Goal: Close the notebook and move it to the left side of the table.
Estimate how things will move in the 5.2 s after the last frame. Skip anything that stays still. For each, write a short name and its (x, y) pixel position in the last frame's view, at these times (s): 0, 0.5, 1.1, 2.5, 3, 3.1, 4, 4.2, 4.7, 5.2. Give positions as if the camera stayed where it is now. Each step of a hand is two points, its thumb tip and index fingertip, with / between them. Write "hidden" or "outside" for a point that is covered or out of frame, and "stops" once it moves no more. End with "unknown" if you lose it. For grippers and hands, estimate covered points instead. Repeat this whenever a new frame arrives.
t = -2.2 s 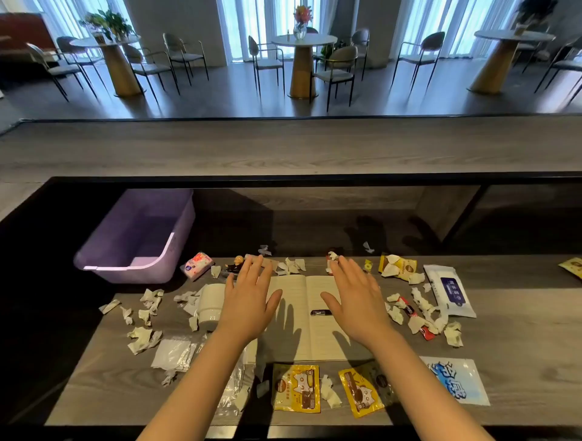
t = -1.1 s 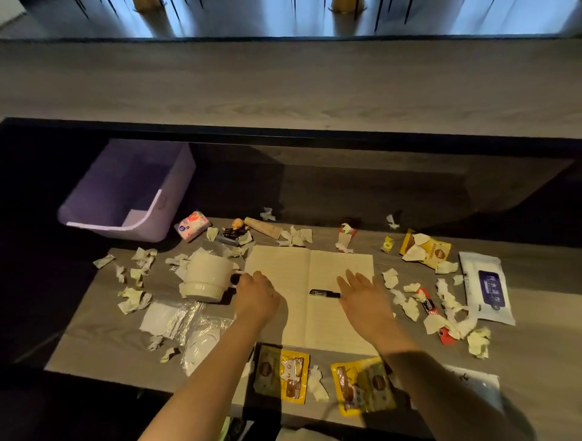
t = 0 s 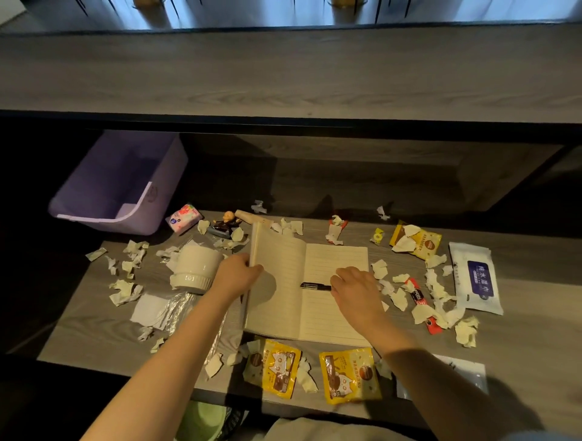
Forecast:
pastel puppy notebook: (303, 289) (333, 294) (340, 300) (339, 277) (244, 268) (215, 271) (178, 278) (180, 271) (177, 274) (120, 305)
left hand: (260, 265)/(256, 267) (314, 261)/(307, 270) (362, 273)/(353, 282) (328, 265)/(313, 265) (207, 265)/(196, 259) (172, 270)/(164, 261) (116, 271)/(98, 251) (133, 276)/(121, 254) (109, 274)/(113, 254) (73, 316)/(57, 293)
right hand: (341, 308)/(340, 299) (400, 304)/(388, 275) (392, 325)/(388, 298) (359, 280)/(367, 265) (256, 264)/(266, 246) (219, 267)/(231, 248) (156, 270)/(161, 262) (156, 265)/(164, 255) (150, 266)/(156, 258) (96, 305)/(107, 288)

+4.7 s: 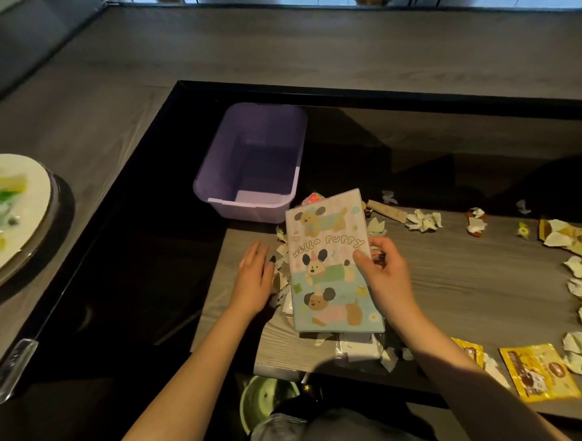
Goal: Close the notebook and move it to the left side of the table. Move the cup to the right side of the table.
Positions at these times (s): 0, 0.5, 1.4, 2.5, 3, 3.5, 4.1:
pastel puppy notebook: (333, 264) (250, 295) (247, 297) (235, 299) stops
white ceramic mug: (355, 259) (355, 259) (355, 259) (355, 259) (358, 258) (355, 259) (407, 249)
left hand: (270, 261)/(265, 241) (247, 304)/(219, 280) (246, 304)/(215, 281) (301, 267)/(287, 235) (358, 262)/(335, 249) (353, 249)/(340, 263) (416, 254)/(390, 232)
right hand: (355, 253)/(358, 245) (272, 294)/(271, 275) (274, 317)/(268, 298) (345, 268)/(345, 235) (394, 272)/(393, 255) (370, 258)/(369, 255) (429, 263)/(429, 232)

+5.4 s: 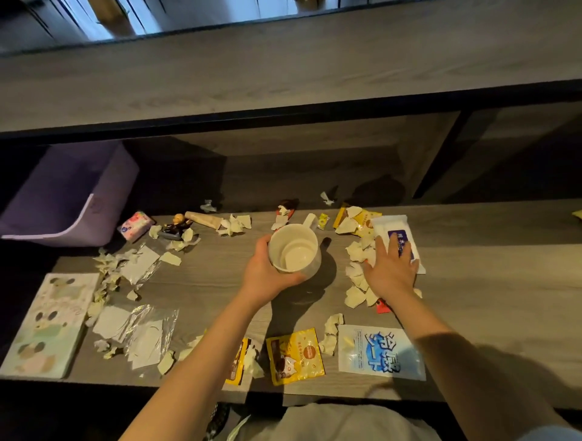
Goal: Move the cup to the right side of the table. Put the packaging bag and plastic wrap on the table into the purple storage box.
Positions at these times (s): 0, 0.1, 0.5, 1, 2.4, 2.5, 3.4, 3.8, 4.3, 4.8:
white ceramic mug: (296, 252) (295, 247) (293, 235) (347, 218) (383, 223) stops
yellow snack packet: (296, 356) (296, 356) (296, 356) (296, 356) (296, 356) (296, 356) (285, 319) (259, 280) (183, 259) (27, 241)
blue and white pouch: (381, 352) (381, 352) (381, 352) (381, 352) (381, 352) (381, 352) (341, 316) (315, 278) (244, 258) (90, 240)
white wet wipes pack: (397, 241) (385, 240) (334, 236) (332, 242) stops
yellow packet with paper scraps: (357, 220) (346, 217) (318, 199) stops
red and black wrapper: (383, 306) (381, 304) (374, 295) (366, 284) stops
left hand: (308, 275)/(280, 234) (309, 270)/(280, 230) (309, 253)/(278, 217) (363, 234)/(338, 198) (321, 259)/(320, 242) (316, 284)/(315, 266) (285, 320)/(272, 307) (254, 277)/(250, 270) (177, 257)/(176, 247) (22, 241)/(19, 239)
right hand: (364, 259)/(379, 235) (355, 258)/(367, 231) (329, 248)/(326, 230) (367, 205)/(360, 204) (371, 263)/(374, 245) (356, 278)/(355, 261) (334, 328)/(334, 290) (324, 276)/(317, 263) (235, 234)/(243, 220) (91, 217)/(103, 211)

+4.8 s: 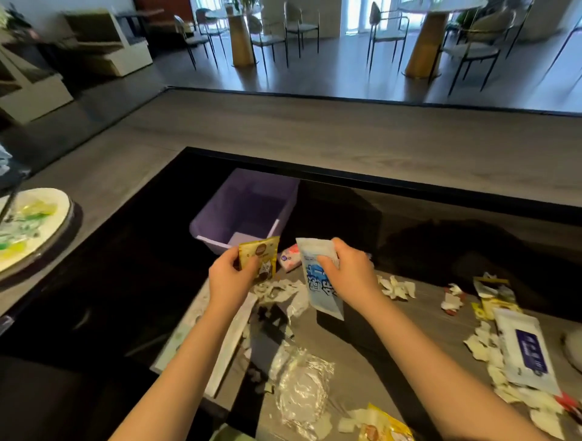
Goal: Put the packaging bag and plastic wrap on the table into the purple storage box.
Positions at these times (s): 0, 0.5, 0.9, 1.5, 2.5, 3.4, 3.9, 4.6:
yellow snack packet: (259, 258) (209, 253) (235, 264) (211, 273) (244, 250) (248, 256) stops
blue and white pouch: (320, 276) (239, 205) (240, 214) (229, 251) (225, 260) stops
large clear bag of white cards: (304, 391) (304, 391) (304, 391) (304, 391) (304, 391) (304, 391) (304, 391) (308, 376)
left hand: (254, 256)/(255, 255) (203, 242)/(206, 240) (229, 258)/(230, 254) (203, 267)/(207, 260) (243, 242)/(245, 237) (254, 247)/(248, 236) (276, 348)/(286, 320) (273, 363)/(287, 330)
right hand: (320, 254)/(326, 249) (250, 193)/(254, 194) (251, 204)/(252, 202) (221, 240)/(223, 237) (269, 231)/(277, 214) (295, 251)/(299, 238) (304, 360)/(312, 334) (302, 381)/(323, 358)

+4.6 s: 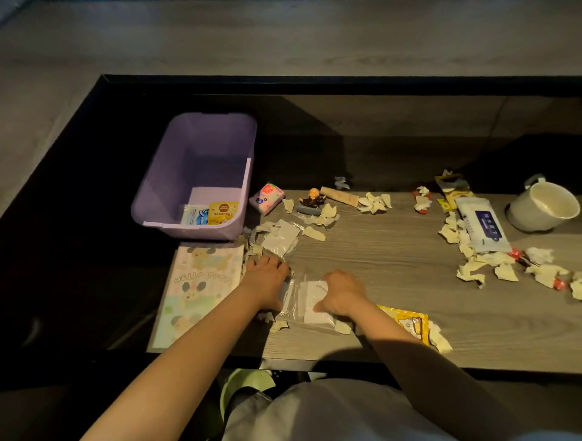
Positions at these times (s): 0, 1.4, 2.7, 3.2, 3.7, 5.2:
small clear bag of white cards: (286, 298) (291, 253) (223, 218) (215, 197) stops
large clear bag of white cards: (316, 302) (347, 234) (275, 195) (259, 196) (185, 199) (185, 211)
left hand: (280, 301)/(284, 268) (286, 264)/(284, 240) (219, 225)/(215, 221) (244, 182)/(245, 183) (173, 186)/(173, 186) (266, 249)/(265, 246)
right hand: (313, 307)/(324, 282) (347, 238)/(348, 224) (275, 190)/(274, 189) (259, 197)/(253, 183) (236, 197)/(233, 187) (285, 242)/(306, 220)

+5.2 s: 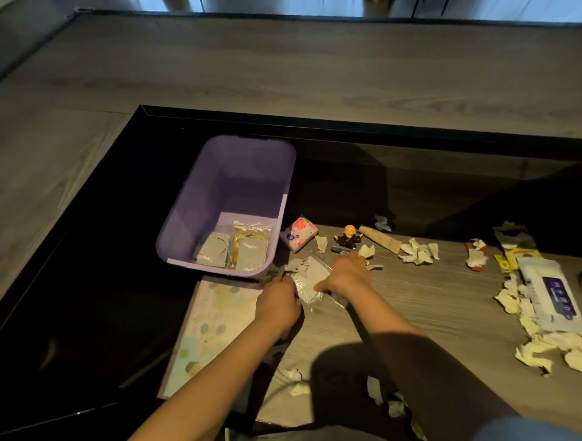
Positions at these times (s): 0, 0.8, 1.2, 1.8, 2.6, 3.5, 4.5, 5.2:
clear zip bag of white cards: (312, 278) (319, 273) (263, 236) (256, 235) (219, 236) (208, 217) (226, 248) (220, 246)
pink tissue pack: (299, 234) (299, 234) (303, 230) (300, 249) (287, 219) (249, 258) stops
left hand: (294, 295)/(292, 289) (311, 268)/(312, 253) (255, 236)/(257, 227) (250, 236)/(244, 241) (209, 233)/(204, 223) (199, 213)/(196, 209) (222, 229)/(209, 221) (346, 244)/(339, 229)
right hand: (314, 286)/(338, 261) (333, 265)/(332, 257) (313, 235)/(306, 216) (313, 255)/(307, 230) (286, 225)/(292, 206) (253, 229)/(250, 226) (272, 221)/(265, 207) (388, 250)/(391, 235)

